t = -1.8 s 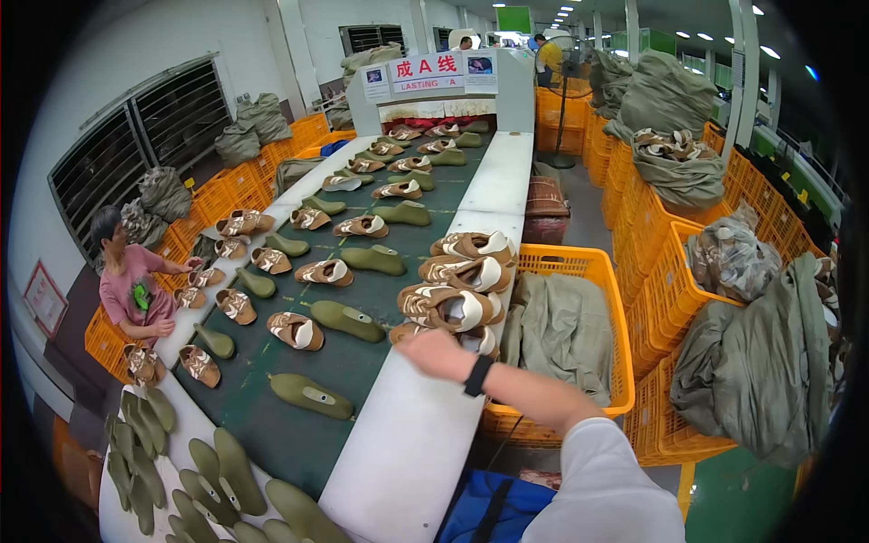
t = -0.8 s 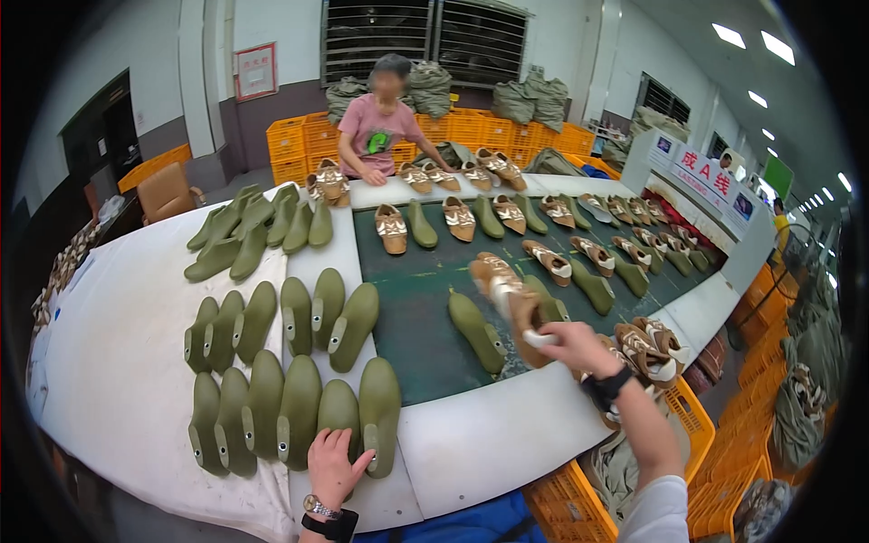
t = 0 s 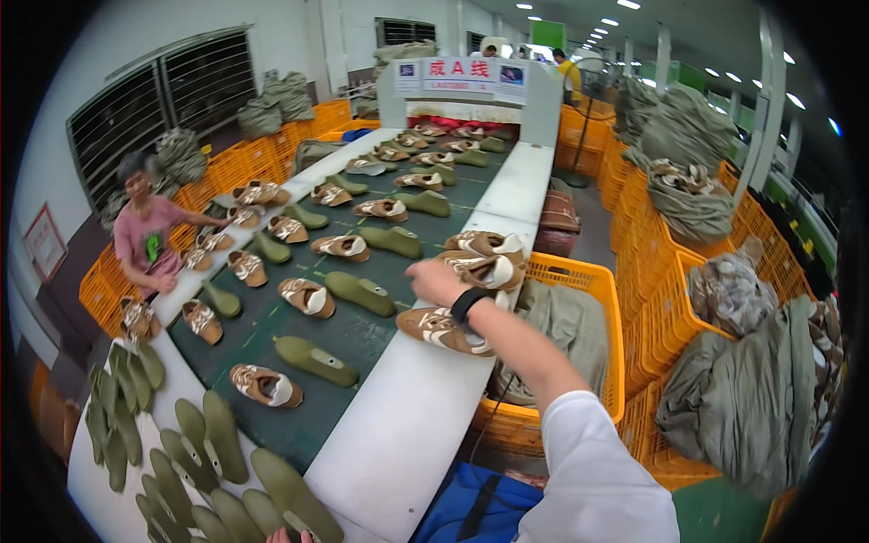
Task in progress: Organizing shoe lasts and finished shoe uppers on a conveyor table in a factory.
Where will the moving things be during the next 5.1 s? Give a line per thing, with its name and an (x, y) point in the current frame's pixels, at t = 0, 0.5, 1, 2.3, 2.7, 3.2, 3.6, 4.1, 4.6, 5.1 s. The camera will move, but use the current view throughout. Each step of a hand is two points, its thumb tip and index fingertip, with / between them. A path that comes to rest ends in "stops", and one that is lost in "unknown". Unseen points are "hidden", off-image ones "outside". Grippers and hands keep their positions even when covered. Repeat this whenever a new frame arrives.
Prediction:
brown and white shoe upper: (445, 330) (445, 330) (445, 330) (344, 477) (343, 478) (350, 483) stops
brown and white shoe upper: (464, 305) (464, 305) (464, 305) (373, 455) stops
brown and white shoe upper: (475, 271) (475, 271) (475, 271) (390, 418) stops
brown and white shoe upper: hidden hidden hidden (418, 365) (418, 365) (424, 347) (417, 336) (427, 355) stops
brown and white shoe upper: (483, 246) (483, 246) (492, 255) (435, 310) (437, 317) (448, 320) stops
left hand: (304, 535)/(284, 533) (300, 540)/(287, 539) (321, 500)/(285, 482) (401, 510)/(379, 478) (400, 513)/(376, 482) outside/(297, 522) (339, 538)/(302, 514) (322, 516)/(297, 503) (316, 515)/(302, 507) (315, 514)/(303, 508)
right hand: (414, 287)/(407, 280) (511, 229)/(521, 224) (501, 255)/(503, 249) (457, 319)/(454, 315) (461, 334)/(455, 322) (462, 354)/(463, 357) (467, 340)/(465, 347) (405, 426)/(396, 410) (412, 468)/(392, 447) (404, 466)/(390, 444)

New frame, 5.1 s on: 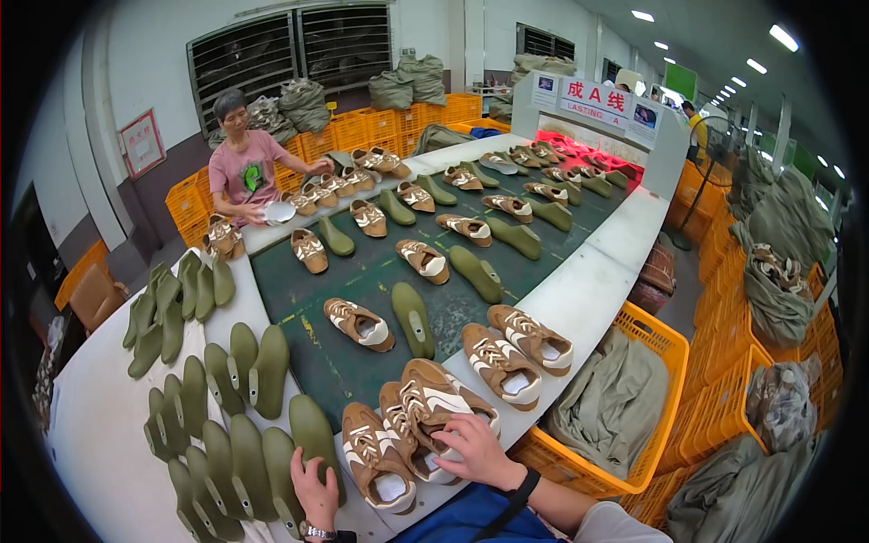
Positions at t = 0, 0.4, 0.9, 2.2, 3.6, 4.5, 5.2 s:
green shoe last: (315, 445) (317, 445) (323, 426) (342, 363) stops
brown and white shoe upper: (443, 407) (445, 409) (443, 404) (439, 406) (425, 406) stops
left hand: (329, 472)/(320, 462) (328, 474)/(320, 464) (326, 454)/(327, 446) (316, 404)/(307, 377) (383, 435)/(383, 400) (433, 482)/(440, 464) (398, 426)/(401, 408)
right hand: (439, 459)/(437, 435) (439, 457)/(441, 435) (440, 456)/(442, 436) (444, 454)/(447, 436) (364, 496)/(334, 463) (291, 462)/(303, 454) (334, 489)/(300, 469)

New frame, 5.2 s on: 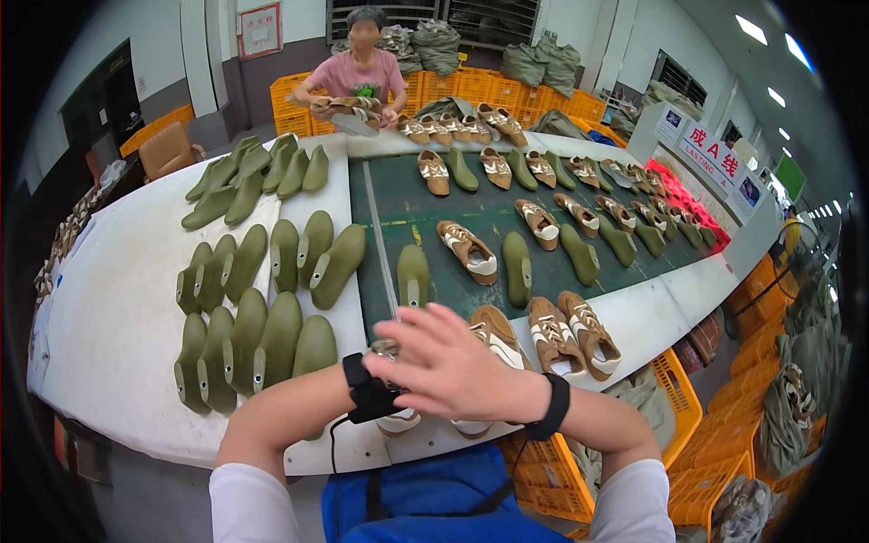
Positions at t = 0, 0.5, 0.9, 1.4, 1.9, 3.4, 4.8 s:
bunch of brown and white shoe uppers: (348, 113) (348, 113) (348, 113) (315, 209) (314, 219) (626, 337) hidden
left hand: (476, 357)/(489, 340) (440, 263)/(452, 257) (333, 243)/(318, 214) (272, 187)/(289, 202) (266, 217)/(283, 221) (569, 371)/(574, 336) (508, 373)/(523, 372)
right hand: (404, 392)/(387, 357) (408, 395)/(402, 366) (520, 348)/(517, 336) (499, 175)/(495, 181) (315, 184)/(327, 189) (629, 334)/(630, 318) (565, 390)/(602, 303)

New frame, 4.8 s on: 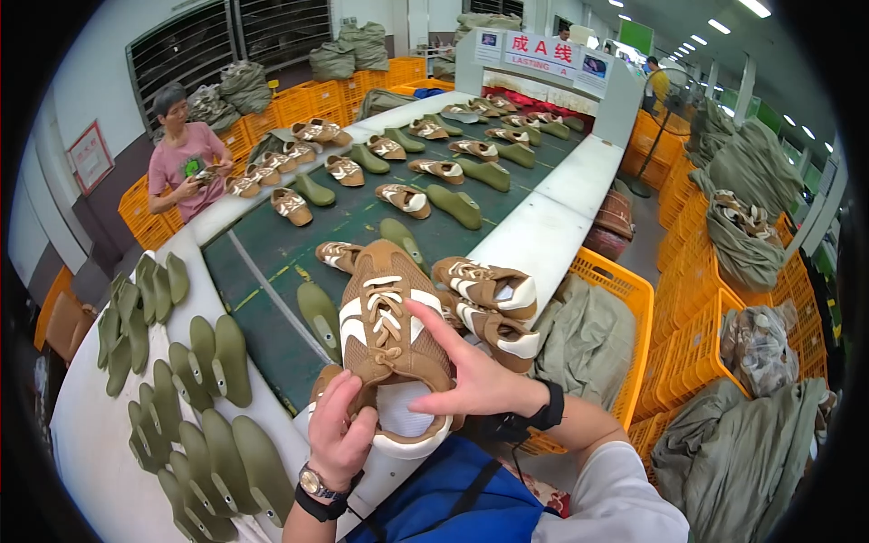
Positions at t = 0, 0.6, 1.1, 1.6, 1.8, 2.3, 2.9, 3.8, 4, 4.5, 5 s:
brown and white shoe upper: (330, 423) (330, 423) (330, 423) (330, 423) (330, 423) (330, 423) (330, 423) (308, 435) (310, 450) stops
brown and white shoe upper: (394, 342) (443, 366) (413, 391) (293, 312) (292, 318) (293, 311) (296, 296) stops
brown and white shoe upper: hidden hidden hidden hidden (405, 323) (405, 323) (409, 323) (425, 335) (435, 330) (435, 339) (448, 332)
left hand: (364, 410)/(369, 406) (277, 484)/(267, 470) (288, 485)/(281, 472) (294, 488)/(289, 478) (287, 483)/(281, 472) (288, 485)/(284, 475) (300, 479)/(288, 464) (369, 477)/(344, 453) (400, 461)/(379, 426) (431, 446)/(416, 406) (416, 452)/(395, 418)
right hand: (415, 406)/(406, 302) (454, 397)/(449, 336) (416, 410)/(373, 380) (275, 312)/(264, 301) (284, 345)/(281, 335) (302, 321)/(292, 310) (396, 360)/(383, 337) (469, 358)/(478, 345) (473, 368)/(484, 348) (472, 369)/(484, 350) (475, 359)/(490, 344)

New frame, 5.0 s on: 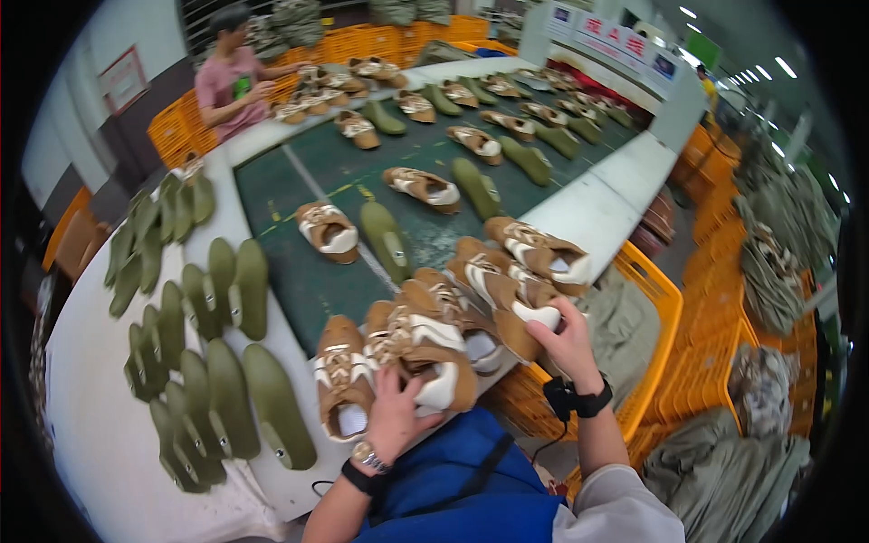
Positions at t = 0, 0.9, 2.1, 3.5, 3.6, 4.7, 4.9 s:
brown and white shoe upper: (502, 293) (467, 316) (466, 324) (466, 324) (466, 324) (448, 317) (457, 321)
brown and white shoe upper: (428, 356) (394, 360) (414, 400) (394, 375) stops
brown and white shoe upper: (538, 252) (538, 252) (538, 252) (577, 244) (579, 243) (570, 242) (570, 242)
left hand: (438, 416)/(425, 376) (406, 434)/(384, 397) (425, 392)/(451, 338) (456, 313)/(474, 267) (425, 319)/(441, 270) (278, 458)/(243, 427) (291, 434)/(264, 403)
right hand: (525, 328)/(542, 315) (492, 349)/(507, 325) (525, 339)/(517, 322) (593, 267)/(589, 252) (598, 271)/(593, 255) (453, 370)/(445, 349) (457, 366)/(452, 347)

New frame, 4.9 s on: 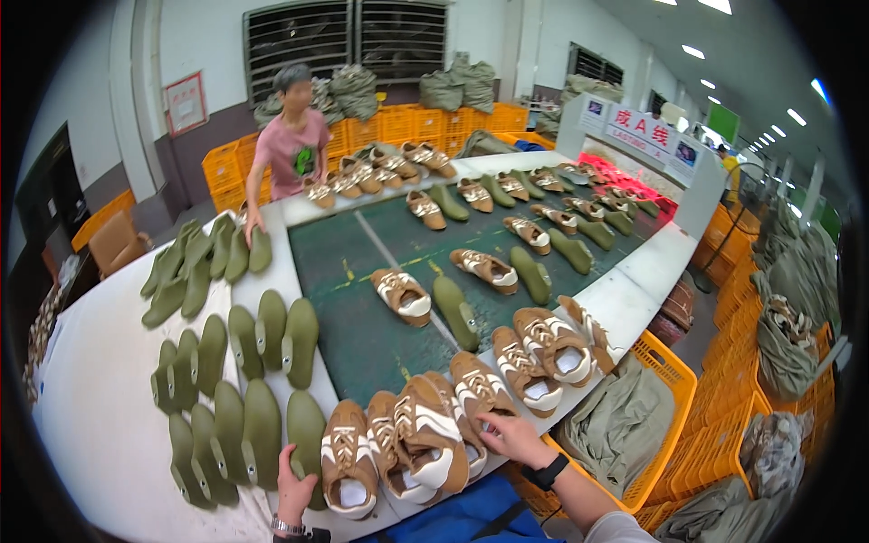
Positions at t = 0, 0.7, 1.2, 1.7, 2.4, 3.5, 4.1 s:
green shoe last: (307, 445) (318, 384) (343, 339) (353, 337) (365, 337) stops
brown and white shoe upper: (483, 396) (481, 393) (488, 389) (491, 387) (487, 394) (369, 422) (388, 422)
left hand: (312, 480)/(291, 448) (307, 412)/(309, 382) (347, 348)/(337, 331) (357, 349)/(344, 333) (320, 396)/(316, 351) (387, 486)/(374, 441) (380, 471)/(350, 431)
right hand: (480, 436)/(477, 419) (473, 430)/(474, 424) (474, 439)/(476, 431) (475, 436)/(476, 429) (471, 432)/(474, 423) (422, 501)/(425, 485) (423, 452)/(415, 426)

